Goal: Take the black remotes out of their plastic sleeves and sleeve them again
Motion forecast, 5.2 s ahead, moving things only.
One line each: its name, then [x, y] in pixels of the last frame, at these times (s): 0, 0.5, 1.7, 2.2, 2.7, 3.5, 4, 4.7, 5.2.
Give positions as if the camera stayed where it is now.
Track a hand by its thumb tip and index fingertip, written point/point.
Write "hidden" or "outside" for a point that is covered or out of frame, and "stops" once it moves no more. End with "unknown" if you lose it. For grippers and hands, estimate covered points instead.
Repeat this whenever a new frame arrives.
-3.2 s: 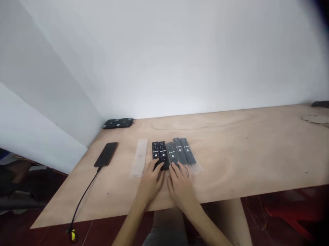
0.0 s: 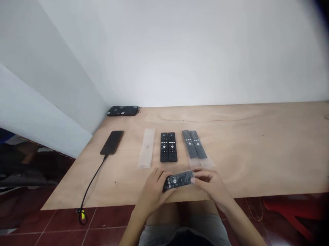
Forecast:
black remote control: [175, 180] [190, 180] [183, 148] [181, 146] stops
clear plastic sleeve: [178, 180] [184, 180] [173, 181] [168, 186] [174, 188] [172, 174] [145, 147] [143, 153] [147, 146]
left hand: [175, 187]/[173, 177] [174, 188]/[175, 177] [160, 184]/[162, 179] [164, 188]/[164, 178] [156, 181]/[153, 184] [169, 174]/[168, 173] [144, 139]/[142, 140] [155, 138]/[152, 130] [171, 162]/[174, 153]
right hand: [190, 179]/[189, 179] [207, 176]/[205, 177] [188, 153]/[188, 150] [176, 181]/[170, 184] [192, 190]/[185, 172] [179, 178]/[177, 181] [189, 174]/[187, 175] [187, 178]/[185, 180] [192, 168]/[187, 162]

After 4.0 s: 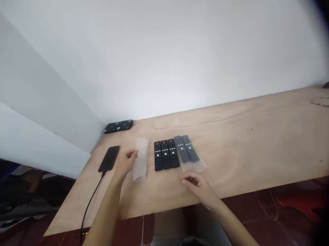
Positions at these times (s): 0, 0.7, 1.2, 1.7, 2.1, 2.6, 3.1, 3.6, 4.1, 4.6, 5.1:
black remote control: [181, 149] [181, 149] [181, 149] [187, 159] [200, 174] [176, 188] [167, 184] stops
clear plastic sleeve: [182, 153] [182, 153] [182, 153] [189, 162] [202, 175] [180, 188] [173, 182] stops
left hand: [139, 151]/[138, 152] [151, 148]/[147, 141] [165, 170]/[167, 160] [169, 176]/[173, 171] [171, 179]/[176, 178] [174, 196]/[175, 179] [165, 189]/[164, 178] stops
right hand: [182, 179]/[181, 181] [181, 183]/[180, 186] [185, 172]/[180, 168] [191, 181]/[189, 167] [213, 187]/[208, 180] [193, 192]/[186, 179] [193, 176]/[193, 180] [186, 174]/[187, 185] [187, 176]/[184, 178] [184, 178]/[183, 181] [185, 180]/[183, 178]

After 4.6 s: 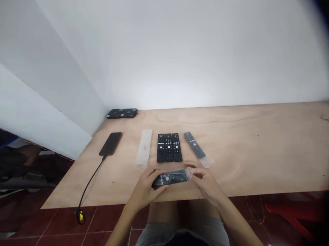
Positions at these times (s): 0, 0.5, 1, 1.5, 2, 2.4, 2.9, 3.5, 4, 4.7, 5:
black remote control: [169, 178] [169, 177] [169, 180] [212, 174] [206, 167] [189, 152] [185, 147] stops
clear plastic sleeve: [173, 177] [173, 176] [173, 179] [177, 179] [178, 180] [179, 182] [172, 183] [175, 181] [182, 178] [175, 174] [145, 147]
left hand: [166, 184]/[167, 173] [166, 183]/[166, 173] [169, 186]/[170, 174] [168, 187]/[169, 174] [164, 180]/[168, 177] [166, 184]/[170, 175] [168, 185]/[169, 174] [160, 171]/[158, 174] [153, 163]/[152, 156] [168, 171]/[165, 167] [143, 142]/[142, 140]
right hand: [187, 173]/[185, 175] [187, 175]/[185, 173] [184, 176]/[184, 179] [225, 170]/[223, 166] [218, 171]/[221, 172] [195, 158]/[194, 157] [179, 172]/[177, 175] [195, 179]/[190, 173] [185, 176]/[185, 179] [178, 173]/[177, 176] [179, 174]/[177, 179]

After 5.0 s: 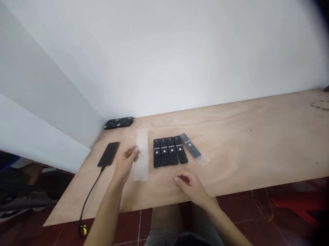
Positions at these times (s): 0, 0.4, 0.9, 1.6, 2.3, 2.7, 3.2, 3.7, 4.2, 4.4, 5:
black remote control: [190, 146] [190, 146] [190, 146] [190, 146] [190, 145] [207, 161] [185, 185] [165, 181] stops
clear plastic sleeve: [193, 149] [193, 149] [193, 149] [193, 149] [192, 148] [210, 164] [188, 186] [172, 179] stops
left hand: [139, 149]/[138, 147] [136, 147]/[135, 143] [151, 146]/[149, 138] [151, 161]/[151, 148] [168, 173]/[170, 164] [167, 174]/[169, 166] [180, 196]/[179, 175] [162, 188]/[162, 176] [163, 189]/[163, 177] [167, 198]/[163, 179] [165, 189]/[164, 178]
right hand: [175, 177]/[174, 182] [175, 179]/[174, 184] [174, 179]/[174, 185] [178, 174]/[176, 179] [194, 160]/[191, 151] [217, 174]/[216, 172] [197, 193]/[194, 190] [197, 176]/[194, 174] [195, 171]/[188, 174] [192, 177]/[190, 182] [189, 173]/[188, 172]

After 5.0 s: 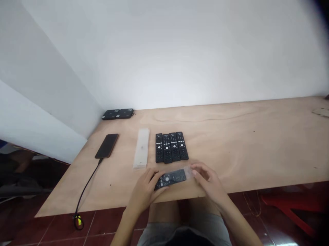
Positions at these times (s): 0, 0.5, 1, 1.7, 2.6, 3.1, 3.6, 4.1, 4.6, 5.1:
black remote control: [169, 178] [169, 179] [169, 178] [169, 180] [220, 166] [203, 150] [189, 144] stops
left hand: [166, 185]/[165, 174] [166, 186]/[166, 174] [163, 183]/[164, 173] [163, 184]/[165, 174] [167, 187]/[168, 175] [163, 181]/[168, 178] [163, 183]/[167, 178] [160, 178]/[164, 177] [162, 180]/[166, 178] [153, 181]/[153, 176]
right hand: [193, 170]/[190, 169] [189, 172]/[187, 174] [197, 168]/[192, 171] [186, 175]/[184, 175] [236, 164]/[237, 165] [208, 159]/[207, 152] [195, 151]/[193, 146] [184, 178]/[178, 178] [191, 178]/[184, 171] [203, 176]/[202, 166]

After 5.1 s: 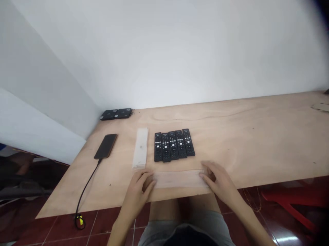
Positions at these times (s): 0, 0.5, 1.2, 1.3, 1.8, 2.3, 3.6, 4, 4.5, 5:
clear plastic sleeve: [177, 179] [173, 179] [172, 170] [171, 169] [140, 147] [138, 153] [140, 145] [139, 148] stops
left hand: [152, 180]/[153, 175] [154, 180]/[156, 173] [170, 173]/[166, 167] [168, 172]/[163, 167] [136, 141]/[135, 140] [149, 139]/[146, 131] [150, 149]/[147, 139] [166, 163]/[167, 152] [166, 157]/[168, 152] [171, 162]/[175, 154]
right hand: [203, 174]/[201, 164] [192, 176]/[185, 167] [178, 171]/[180, 177] [177, 174]/[175, 173] [179, 172]/[178, 162] [177, 176]/[177, 165] [178, 174]/[176, 167] [187, 163]/[183, 151] [187, 156]/[181, 153] [186, 159]/[180, 153]

